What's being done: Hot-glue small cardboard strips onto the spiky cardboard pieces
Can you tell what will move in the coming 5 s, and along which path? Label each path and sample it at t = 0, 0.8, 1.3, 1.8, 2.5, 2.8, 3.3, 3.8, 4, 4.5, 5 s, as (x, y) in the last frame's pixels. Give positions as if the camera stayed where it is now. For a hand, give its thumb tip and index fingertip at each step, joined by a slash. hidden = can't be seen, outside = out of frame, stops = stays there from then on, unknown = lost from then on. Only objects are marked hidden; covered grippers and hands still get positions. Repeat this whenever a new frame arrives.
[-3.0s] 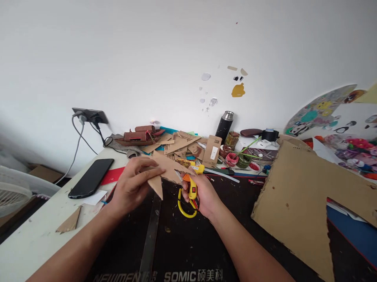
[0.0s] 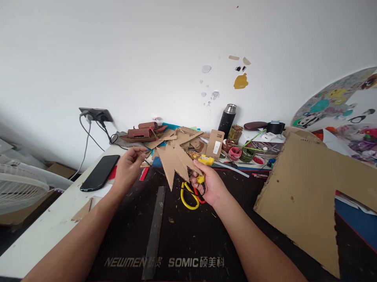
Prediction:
spiky cardboard piece: (174, 160) (173, 163) (152, 150) (157, 153) (167, 174) (171, 173) (168, 173) (166, 176) stops
yellow hot glue gun: (203, 163) (200, 164) (198, 166) (196, 166) (197, 167) (197, 167) (194, 169) stops
left hand: (147, 153)/(147, 151) (162, 168)/(173, 157) (149, 155)/(151, 157) (153, 156)/(156, 157) (163, 163)/(168, 162) (164, 162)/(170, 157) (158, 159)/(153, 138) (160, 160)/(156, 137) stops
right hand: (190, 158)/(195, 167) (188, 161)/(192, 169) (186, 163)/(188, 170) (185, 162)/(188, 175) (185, 164)/(186, 176) (181, 165)/(187, 176) (177, 171)/(187, 183) (174, 173)/(185, 186) (174, 174)/(185, 187) (174, 173)/(184, 186) (174, 173)/(183, 184)

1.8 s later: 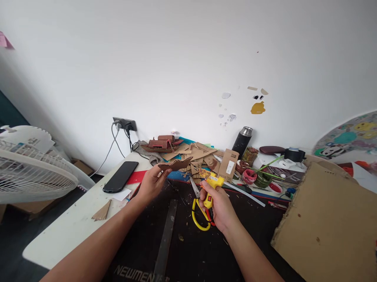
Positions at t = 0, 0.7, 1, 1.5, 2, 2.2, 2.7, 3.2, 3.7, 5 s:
spiky cardboard piece: (174, 165) (183, 187) (186, 187) (184, 187) (182, 189) stops
left hand: (172, 168)/(173, 169) (181, 176)/(184, 175) (182, 175)/(186, 171) (177, 172)/(174, 152) (180, 173)/(177, 151) (180, 173)/(176, 151) (180, 174)/(176, 151) (180, 174)/(175, 152) (169, 163)/(172, 157) (177, 151)/(173, 157)
right hand: (202, 179)/(202, 191) (202, 180)/(200, 192) (198, 181)/(201, 193) (193, 186)/(200, 199) (190, 188)/(198, 202) (190, 188)/(198, 204) (190, 188)/(197, 203) (190, 188)/(196, 200) (190, 188)/(198, 203) (190, 188)/(197, 200)

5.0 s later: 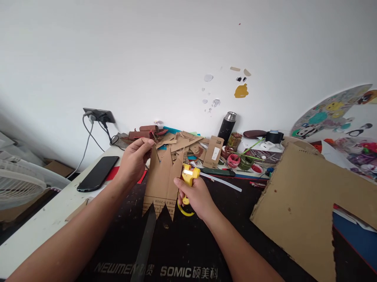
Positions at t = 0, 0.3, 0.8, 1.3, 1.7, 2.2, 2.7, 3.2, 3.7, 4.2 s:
left hand: (155, 141)/(151, 148) (152, 135)/(152, 141) (157, 141)/(155, 145) (152, 136)/(154, 141) (159, 143)/(157, 148) (149, 136)/(154, 141) (153, 139)/(155, 145) (152, 136)/(151, 143) (152, 141)/(153, 147) (148, 136)/(152, 144)

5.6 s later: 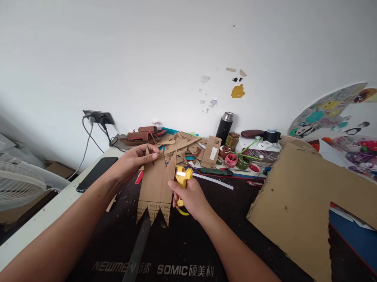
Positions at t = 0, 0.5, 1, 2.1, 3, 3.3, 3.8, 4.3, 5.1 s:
spiky cardboard piece: (156, 185) (157, 176) (152, 175) (134, 170) (139, 176) (148, 178) (144, 172) (151, 167) (152, 167)
left hand: (162, 155)/(158, 154) (151, 153)/(150, 154) (140, 152)/(140, 154) (127, 118)/(133, 137) (150, 122)/(149, 140) (158, 124)/(164, 142) (155, 129)/(164, 142) unknown
right hand: (165, 181)/(173, 189) (172, 173)/(179, 190) (172, 173)/(176, 187) (174, 170)/(171, 181) (168, 179)/(169, 191) (165, 181)/(167, 192) (163, 188)/(176, 200) (165, 182)/(179, 197) (165, 181)/(179, 195)

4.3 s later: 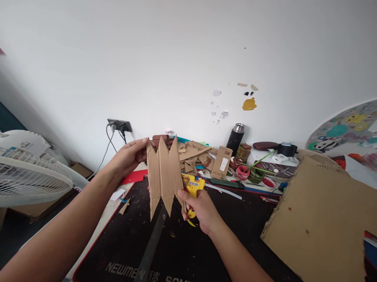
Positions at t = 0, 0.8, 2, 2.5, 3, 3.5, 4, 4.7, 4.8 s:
spiky cardboard piece: (165, 173) (166, 173) (173, 174) (175, 174) (150, 164) (159, 165) stops
yellow hot glue gun: (193, 186) (193, 185) (196, 182) (199, 181) (197, 180) (200, 178) (201, 179) stops
right hand: (178, 189)/(189, 206) (178, 188)/(189, 204) (184, 182)/(187, 195) (187, 181)/(194, 196) (188, 178)/(187, 188) (191, 176)/(188, 187) (191, 178)/(191, 191) stops

